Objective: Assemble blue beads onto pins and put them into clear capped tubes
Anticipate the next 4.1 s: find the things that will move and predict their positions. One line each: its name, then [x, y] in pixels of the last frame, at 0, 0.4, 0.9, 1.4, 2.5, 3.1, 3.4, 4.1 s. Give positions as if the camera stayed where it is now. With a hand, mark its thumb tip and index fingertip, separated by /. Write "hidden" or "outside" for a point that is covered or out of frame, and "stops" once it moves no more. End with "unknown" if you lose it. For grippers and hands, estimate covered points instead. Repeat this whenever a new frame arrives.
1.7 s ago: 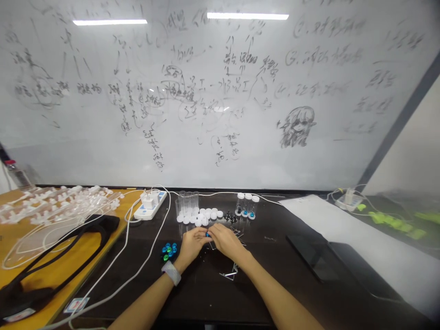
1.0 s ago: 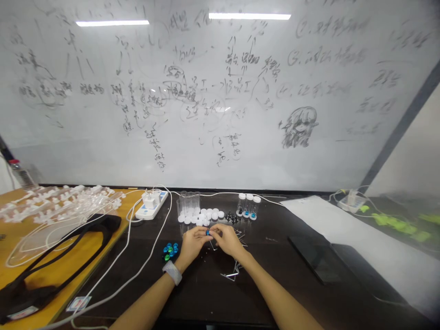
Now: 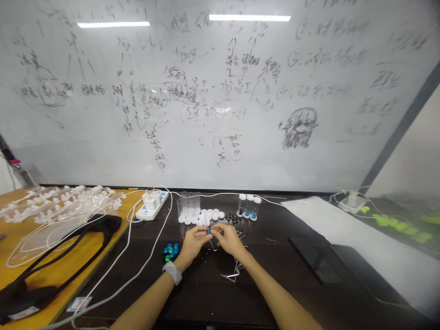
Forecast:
silver L-shaped hex key: [212, 244] [213, 244] [216, 224] [212, 230] stops
right hand: [213, 229]/[211, 230] [215, 245]/[216, 246] [220, 226]/[216, 226] [215, 230]/[214, 232] stops

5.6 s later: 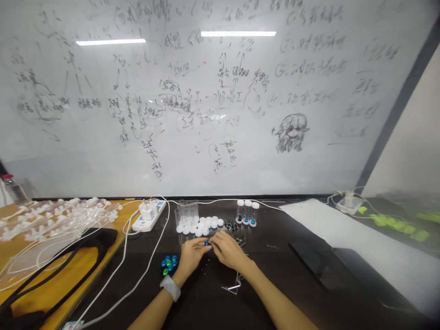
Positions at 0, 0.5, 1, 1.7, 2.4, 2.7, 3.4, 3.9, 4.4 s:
small black pin: hidden hidden hidden hidden [232, 227] [218, 231] [211, 235] stops
left hand: [211, 247]/[209, 240] [211, 246]/[208, 239] [209, 244]/[206, 238] [205, 240]/[201, 237] stops
right hand: [214, 244]/[210, 245] [213, 240]/[211, 243] [211, 240]/[212, 245] [214, 242]/[215, 244] [234, 228]/[233, 228] [219, 230]/[219, 229] [210, 239]/[212, 235] [211, 237]/[211, 236] [213, 233]/[213, 245]

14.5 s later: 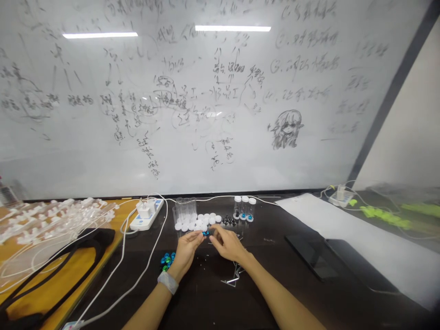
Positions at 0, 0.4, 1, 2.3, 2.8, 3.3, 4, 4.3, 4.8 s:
blue bead: [205, 233] [205, 234] [205, 234] [206, 234] [206, 234] [205, 233] [205, 235] [208, 238] [214, 237]
right hand: [212, 237]/[209, 232] [212, 236]/[210, 232] [212, 237]/[209, 233] [213, 235]/[211, 237] [212, 237]/[210, 233] [211, 238]/[208, 235] [209, 240]/[207, 237] [211, 229]/[207, 233] [216, 226]/[215, 228]

